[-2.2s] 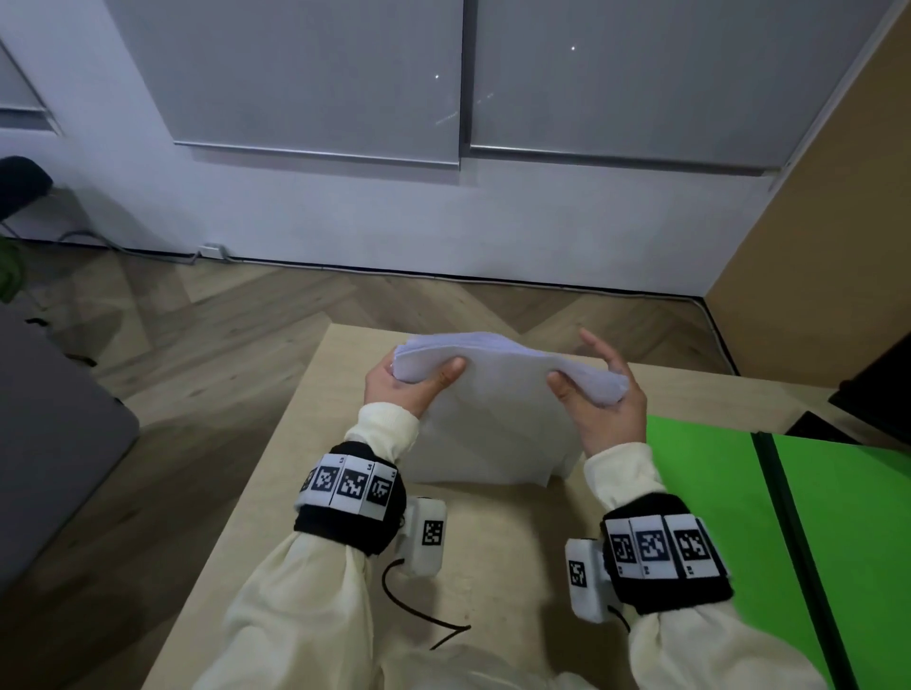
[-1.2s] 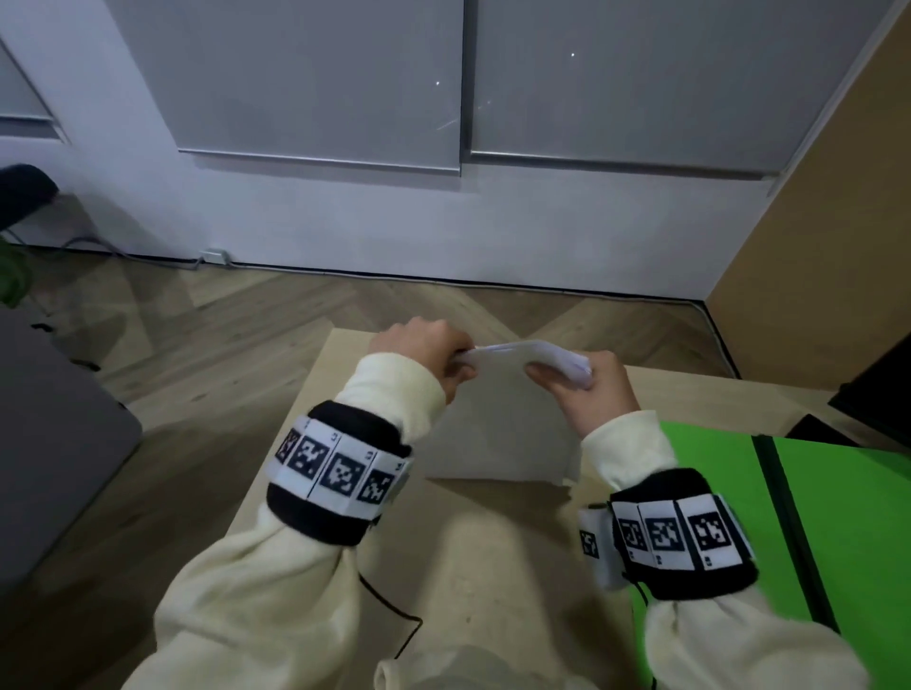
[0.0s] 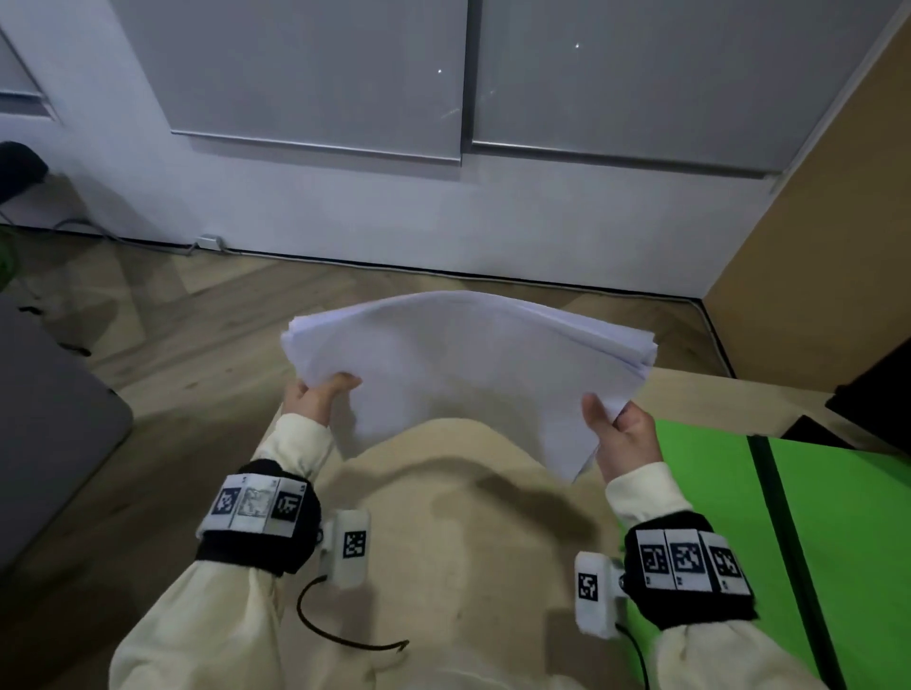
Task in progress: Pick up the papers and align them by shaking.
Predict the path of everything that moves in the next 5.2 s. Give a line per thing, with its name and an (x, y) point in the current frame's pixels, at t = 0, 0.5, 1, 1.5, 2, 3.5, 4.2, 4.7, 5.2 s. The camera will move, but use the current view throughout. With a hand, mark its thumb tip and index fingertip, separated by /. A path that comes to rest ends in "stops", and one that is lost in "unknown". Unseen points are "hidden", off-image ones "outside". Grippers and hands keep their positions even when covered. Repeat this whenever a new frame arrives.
stack of white papers: (464, 363) (455, 433) (454, 438) (453, 436) (454, 435) (466, 419) (466, 432) (494, 412) (499, 409)
left hand: (360, 378)/(343, 365) (374, 424)/(361, 420) (358, 433)/(353, 423) (357, 427)/(353, 420) (360, 428)/(355, 418) (384, 398)/(381, 398) (464, 395)/(455, 371) (423, 384)/(423, 375) (448, 341)/(446, 339)
right hand: (588, 395)/(575, 395) (572, 404)/(564, 409) (568, 399)/(577, 396) (556, 404)/(565, 402) (552, 405)/(580, 388) (562, 417)/(570, 430) (521, 383)/(518, 379) (613, 383)/(600, 367) (585, 359)/(565, 358)

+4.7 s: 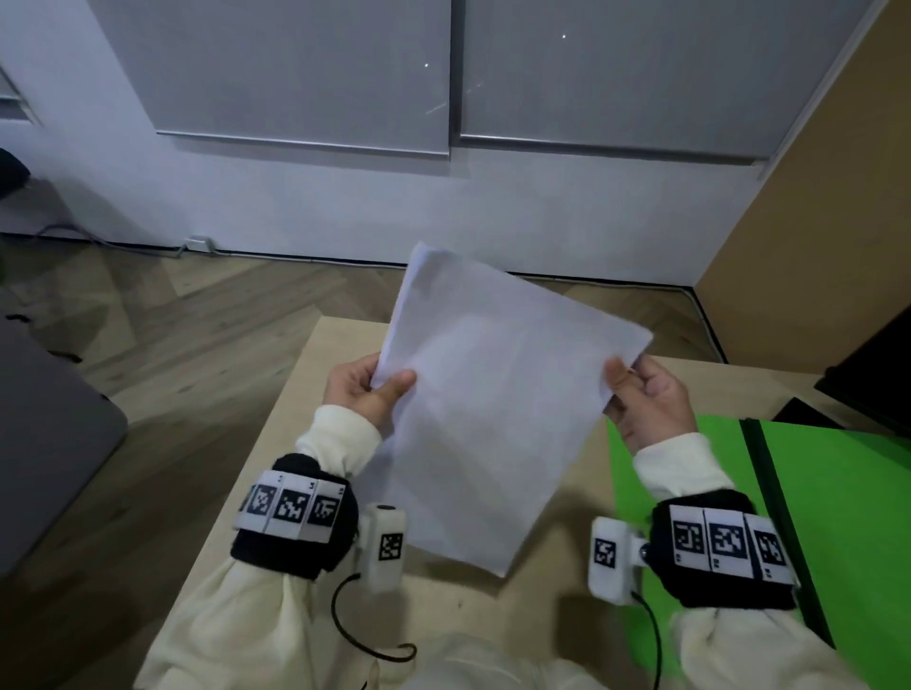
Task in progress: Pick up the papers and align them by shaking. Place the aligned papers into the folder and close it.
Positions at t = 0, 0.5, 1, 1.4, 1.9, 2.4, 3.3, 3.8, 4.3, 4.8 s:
stack of white papers: (487, 403) (492, 399) (492, 404) (483, 409) (481, 414) (482, 419) (498, 434) (644, 523) (765, 558) (757, 560)
green folder with black spine: (800, 526) (800, 526) (800, 526) (800, 526) (800, 526) (800, 526) (800, 526) (800, 526) (800, 526) (795, 547)
left hand: (415, 377)/(415, 369) (439, 333)/(437, 331) (419, 313)/(442, 329) (411, 333)/(387, 388) (392, 346)/(423, 352) (441, 387)/(423, 385) (445, 466)/(421, 453) (532, 541)/(533, 526) (614, 526)/(599, 517) (639, 517)/(603, 503)
right hand: (604, 370)/(591, 354) (575, 346)/(556, 347) (558, 345)/(553, 346) (548, 370)/(553, 360) (538, 378)/(545, 376) (519, 406)/(534, 399) (532, 455)/(556, 449) (703, 517)/(725, 508) (840, 561)/(860, 567) (828, 572)/(836, 570)

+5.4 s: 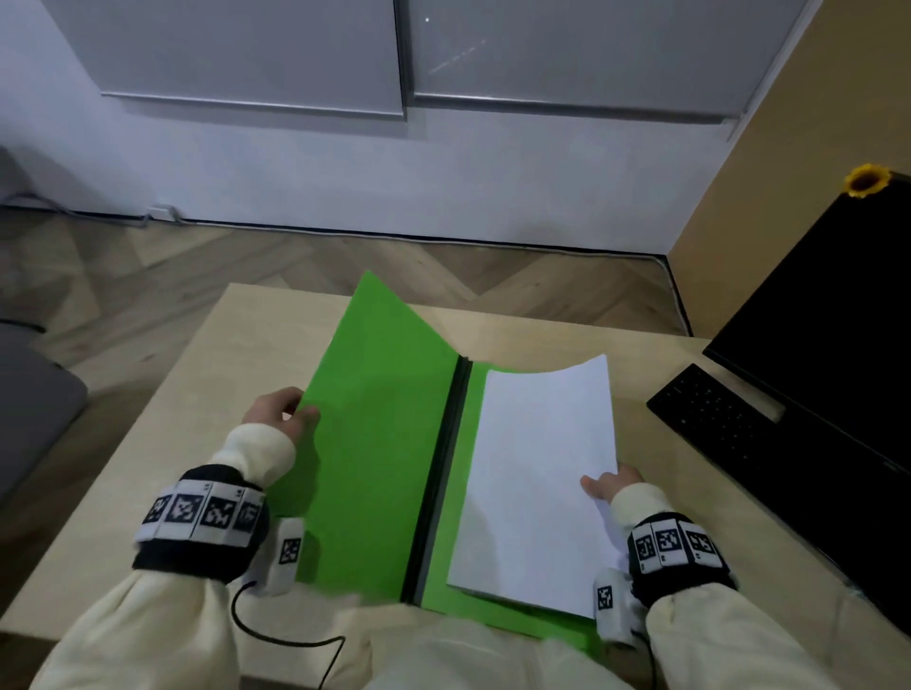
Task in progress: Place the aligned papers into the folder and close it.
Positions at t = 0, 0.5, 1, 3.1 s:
stack of white papers: (538, 481) (465, 468) (463, 470) hidden
green folder with black spine: (440, 472) (380, 461) (368, 466) (437, 460)
left hand: (314, 409)/(311, 412) (257, 406)/(260, 405) (277, 416)/(273, 403) (363, 483)/(361, 470)
right hand: (588, 484)/(608, 478) (509, 461)/(533, 452) (525, 471)/(543, 457) (497, 505)/(514, 495)

